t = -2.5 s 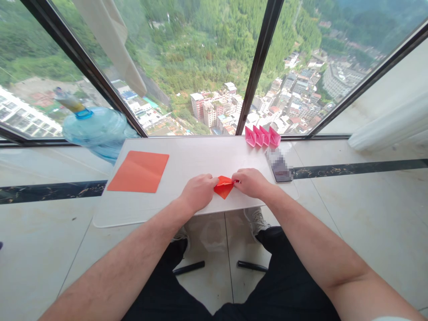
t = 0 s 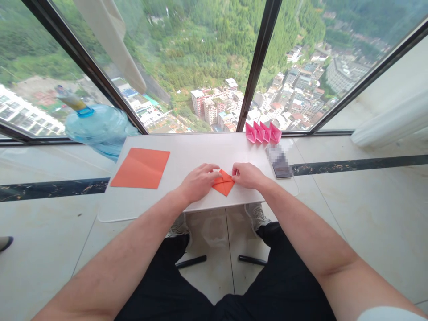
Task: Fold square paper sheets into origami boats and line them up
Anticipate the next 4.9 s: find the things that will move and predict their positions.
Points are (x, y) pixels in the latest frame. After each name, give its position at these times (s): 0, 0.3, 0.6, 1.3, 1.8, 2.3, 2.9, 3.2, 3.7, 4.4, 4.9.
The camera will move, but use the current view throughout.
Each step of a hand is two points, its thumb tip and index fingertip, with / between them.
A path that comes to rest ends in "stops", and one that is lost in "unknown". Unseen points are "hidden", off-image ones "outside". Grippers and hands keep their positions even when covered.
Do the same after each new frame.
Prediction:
folded orange origami paper: (224, 183) (226, 184) (225, 185) (224, 184) (224, 183) (224, 183) (228, 201) (215, 171) (219, 164) (218, 166) (218, 168)
left hand: (212, 180)/(222, 178) (213, 186)/(226, 184) (212, 188)/(227, 184) (205, 187)/(224, 179) (216, 183)/(224, 182) (213, 190)/(226, 179) (228, 200)/(233, 199) (218, 171)/(217, 169) (213, 167)/(212, 167) (208, 166)/(208, 162) (215, 165)/(212, 161)
right hand: (236, 177)/(234, 177) (236, 177)/(237, 177) (230, 180)/(238, 177) (236, 178)/(233, 176) (232, 178)/(231, 179) (240, 176)/(233, 176) (234, 169)/(233, 172) (223, 168)/(225, 169) (224, 166)/(228, 166) (229, 165)/(225, 161) (228, 166)/(224, 165)

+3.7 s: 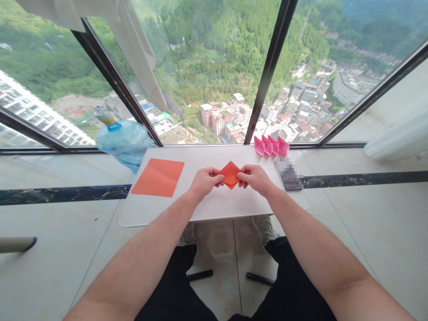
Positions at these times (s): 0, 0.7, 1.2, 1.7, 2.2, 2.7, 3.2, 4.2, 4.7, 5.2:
left hand: (226, 178)/(224, 178) (221, 176)/(220, 173) (228, 176)/(224, 172) (228, 173)/(223, 173) (230, 173)/(223, 173) (228, 173)/(223, 172) (230, 172)/(224, 170) (232, 173)/(228, 174) (224, 168)/(220, 170) (228, 166)/(222, 168)
right hand: (236, 176)/(239, 177) (240, 176)/(236, 172) (239, 177)/(235, 176) (235, 172)/(233, 168) (237, 170)/(233, 169) (234, 170)/(232, 171) (234, 169)/(235, 173) (232, 171)/(232, 175) (234, 170)/(234, 174) (234, 169)/(234, 171)

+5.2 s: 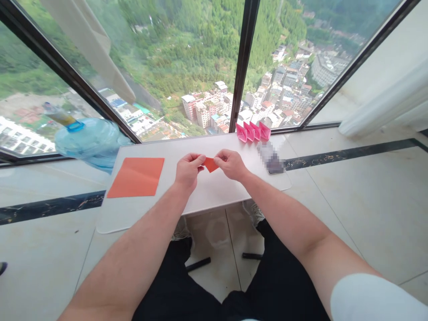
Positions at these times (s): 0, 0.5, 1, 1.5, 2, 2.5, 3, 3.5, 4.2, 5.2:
folded orange origami paper: (210, 164) (209, 163) (209, 163) (207, 162) (206, 162) (205, 162) (207, 154) (206, 154) (213, 160) (217, 164)
left hand: (208, 157)/(203, 160) (216, 160)/(211, 159) (213, 158)/(208, 160) (209, 156)/(205, 158) (201, 150)/(198, 157) (199, 150)/(192, 158) (201, 148)/(201, 154) (212, 156)/(210, 151) (218, 161)/(214, 152) (215, 163)/(214, 169)

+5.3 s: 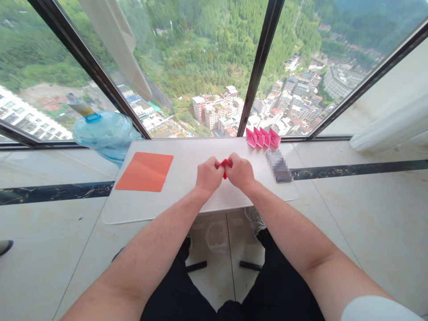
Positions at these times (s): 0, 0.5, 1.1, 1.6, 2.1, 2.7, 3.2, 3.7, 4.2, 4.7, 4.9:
folded orange origami paper: (225, 167) (224, 167) (223, 165) (222, 163) (214, 158) (215, 159) (217, 160) (217, 157) (212, 156) (220, 161) (220, 164)
left hand: (223, 165)/(221, 171) (221, 165)/(220, 165) (222, 165)/(221, 161) (224, 159)/(219, 155) (218, 159)/(219, 155) (221, 161)/(222, 158) (222, 161)/(223, 159) (218, 157)/(220, 152) (214, 160)/(215, 156) stops
right hand: (228, 164)/(228, 165) (227, 163)/(228, 165) (228, 162)/(228, 162) (229, 161)/(225, 156) (224, 158)/(225, 157) (224, 158)/(224, 159) (224, 157)/(228, 160) (222, 154)/(221, 156) (214, 164)/(218, 152) (224, 161)/(224, 156) (227, 162)/(224, 158)

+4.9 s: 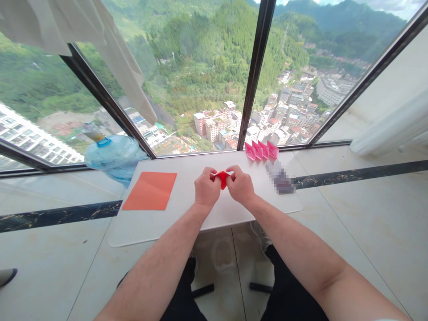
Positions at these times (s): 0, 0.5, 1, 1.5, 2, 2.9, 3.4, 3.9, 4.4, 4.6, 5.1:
left hand: (218, 177)/(217, 174) (218, 174)/(220, 169) (216, 171)/(214, 169) (223, 171)/(220, 171) (226, 176)/(225, 174) (228, 176)/(227, 179) (228, 178)/(228, 181) (226, 177)/(220, 169) (225, 172)/(223, 173) (226, 173)/(225, 176) (226, 177)/(225, 175)

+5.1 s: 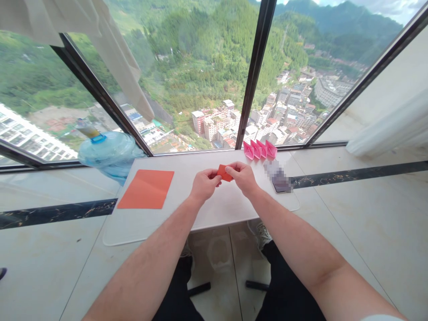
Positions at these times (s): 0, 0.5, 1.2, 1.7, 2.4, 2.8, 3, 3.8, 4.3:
folded orange origami paper: (225, 173) (219, 171) (220, 173) (223, 177) (221, 175) (216, 173) (216, 173) (217, 171) (214, 172)
left hand: (223, 176)/(223, 174) (215, 169)/(212, 166) (217, 169)/(214, 168) (220, 172)/(217, 172) (221, 172)/(217, 170) (216, 170)/(212, 167) (216, 170)/(212, 167) (216, 169)/(210, 168) (220, 172)/(214, 172)
right hand: (225, 169)/(227, 169) (224, 170)/(226, 175) (225, 170)/(229, 177) (227, 169)/(230, 177) (224, 169)/(228, 176) (224, 172)/(226, 178) (224, 173)/(226, 178) (222, 174)/(224, 179) (220, 175)/(223, 180)

